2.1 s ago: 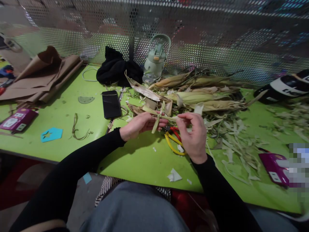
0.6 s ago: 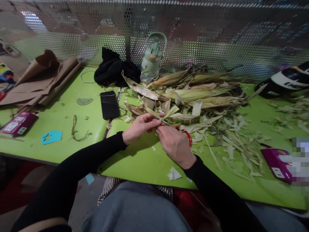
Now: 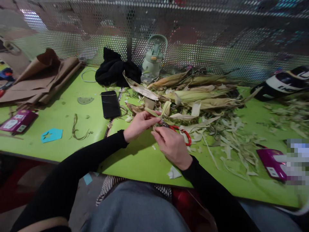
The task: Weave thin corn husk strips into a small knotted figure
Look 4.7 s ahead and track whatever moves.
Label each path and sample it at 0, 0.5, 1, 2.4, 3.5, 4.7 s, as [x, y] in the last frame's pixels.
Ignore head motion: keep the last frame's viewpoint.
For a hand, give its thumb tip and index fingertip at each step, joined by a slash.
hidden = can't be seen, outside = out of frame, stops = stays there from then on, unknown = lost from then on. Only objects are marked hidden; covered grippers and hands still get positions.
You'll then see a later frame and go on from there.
small knotted corn husk figure: [160, 118] [164, 123] [164, 125] [162, 125] [162, 124] [161, 127]
left hand: [161, 119]/[161, 115] [166, 128]/[164, 123] [165, 126]/[165, 124] [161, 125]/[161, 117] [166, 127]/[163, 125] [161, 131]/[161, 127]
right hand: [154, 131]/[154, 130] [164, 122]/[168, 131] [166, 123]/[172, 134] [159, 128]/[159, 124] [166, 124]/[163, 124] [165, 127]/[168, 123]

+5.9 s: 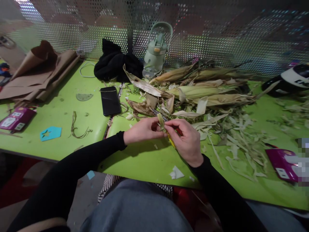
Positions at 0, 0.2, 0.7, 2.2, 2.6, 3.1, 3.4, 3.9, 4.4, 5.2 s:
small knotted corn husk figure: [163, 125] [163, 124] [162, 123] [166, 125] [163, 130] [162, 135] [165, 136] [165, 135] [168, 132] [169, 133]
left hand: [167, 136]/[166, 130] [167, 128]/[164, 126] [166, 127]/[163, 127] [173, 128]/[167, 131] [172, 136]/[168, 137] [169, 133]/[168, 137] [168, 130]/[166, 134] [171, 133]/[167, 137] [168, 142]/[166, 135] [173, 143]/[167, 139]
right hand: [166, 125]/[164, 125] [170, 123]/[171, 121] [167, 126]/[162, 124] [170, 123]/[169, 121] [166, 130]/[160, 129] [165, 134]/[162, 133] [169, 135]/[164, 132] [167, 135]/[163, 135] [171, 131]/[168, 132] [173, 134]/[171, 136]

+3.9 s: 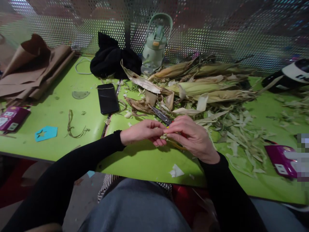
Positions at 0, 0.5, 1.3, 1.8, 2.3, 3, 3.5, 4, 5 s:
small knotted corn husk figure: [165, 133] [168, 130] [169, 131] [168, 137] [167, 139] [171, 132] [170, 134] [171, 127] [167, 129]
left hand: [171, 131]/[167, 135] [168, 141]/[166, 134] [174, 142]/[167, 138] [170, 145]/[167, 141] [170, 147]/[166, 143] [172, 139]/[171, 136] [174, 136]/[172, 133] [170, 136]/[175, 125] [169, 135]/[170, 120]
right hand: [167, 133]/[163, 134] [171, 129]/[169, 130] [173, 132]/[171, 134] [173, 138]/[169, 140] [173, 139]/[169, 142] [177, 128]/[174, 130] [173, 134]/[164, 130] [180, 120]/[180, 123] [168, 126]/[167, 126]

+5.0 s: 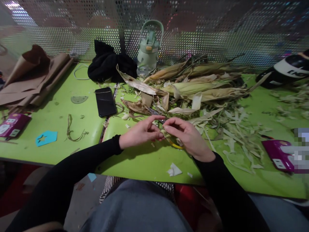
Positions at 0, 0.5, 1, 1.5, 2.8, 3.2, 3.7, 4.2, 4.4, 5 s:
small knotted corn husk figure: [162, 128] [164, 134] [163, 130] [161, 123] [164, 128] [162, 131] [161, 129] [165, 139] [165, 138] [161, 127]
left hand: [165, 134]/[165, 120] [171, 133]/[169, 138] [166, 127]/[163, 133] [164, 124]/[162, 127] [159, 130]/[156, 131] [157, 131]/[152, 135] [166, 135]/[164, 127] [171, 140]/[165, 141] [170, 141]/[166, 143] [163, 123]/[159, 127]
right hand: [163, 125]/[162, 126] [160, 125]/[161, 126] [162, 125]/[165, 127] [163, 122]/[165, 132] [158, 132]/[159, 125] [163, 132]/[165, 130] [164, 128]/[164, 127] [165, 128]/[173, 141] [170, 125]/[177, 138] [159, 130]/[163, 138]

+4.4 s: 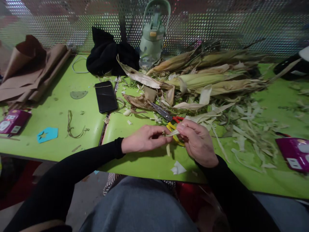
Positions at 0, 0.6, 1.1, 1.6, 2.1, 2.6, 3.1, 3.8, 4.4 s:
small knotted corn husk figure: [169, 136] [166, 124] [167, 124] [167, 126] [168, 126] [165, 128] [171, 128] [174, 140] [173, 134]
left hand: [176, 139]/[171, 140] [168, 120]/[163, 124] [166, 123]/[160, 124] [166, 128]/[157, 137] [166, 126]/[160, 135] [170, 126]/[164, 125] [167, 130]/[158, 137] [168, 132]/[155, 143] [167, 133]/[156, 143]
right hand: [176, 122]/[183, 135] [163, 126]/[168, 135] [162, 127]/[166, 129] [163, 131]/[167, 135] [170, 130]/[176, 140] [159, 135]/[162, 129] [163, 132]/[165, 129] [163, 149]/[164, 146] [165, 137]/[166, 135]

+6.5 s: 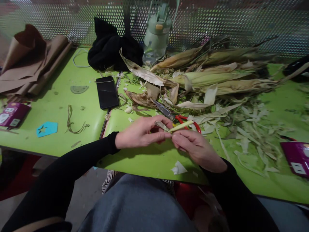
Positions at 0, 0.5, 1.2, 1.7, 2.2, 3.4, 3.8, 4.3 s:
small knotted corn husk figure: [170, 131] [169, 125] [169, 125] [170, 130] [167, 122] [165, 117] [165, 118] [162, 120]
left hand: [175, 136]/[171, 130] [170, 124]/[169, 123] [170, 130]/[167, 124] [170, 127]/[166, 129] [167, 124]/[169, 118] [169, 123]/[166, 115] [166, 121]/[165, 114] [165, 125]/[163, 117]
right hand: [170, 134]/[178, 148] [174, 120]/[172, 123] [168, 131]/[170, 123] [168, 118]/[171, 123] [170, 119]/[167, 131] [166, 126]/[167, 123] [165, 129]/[169, 122] [163, 134]/[155, 132]

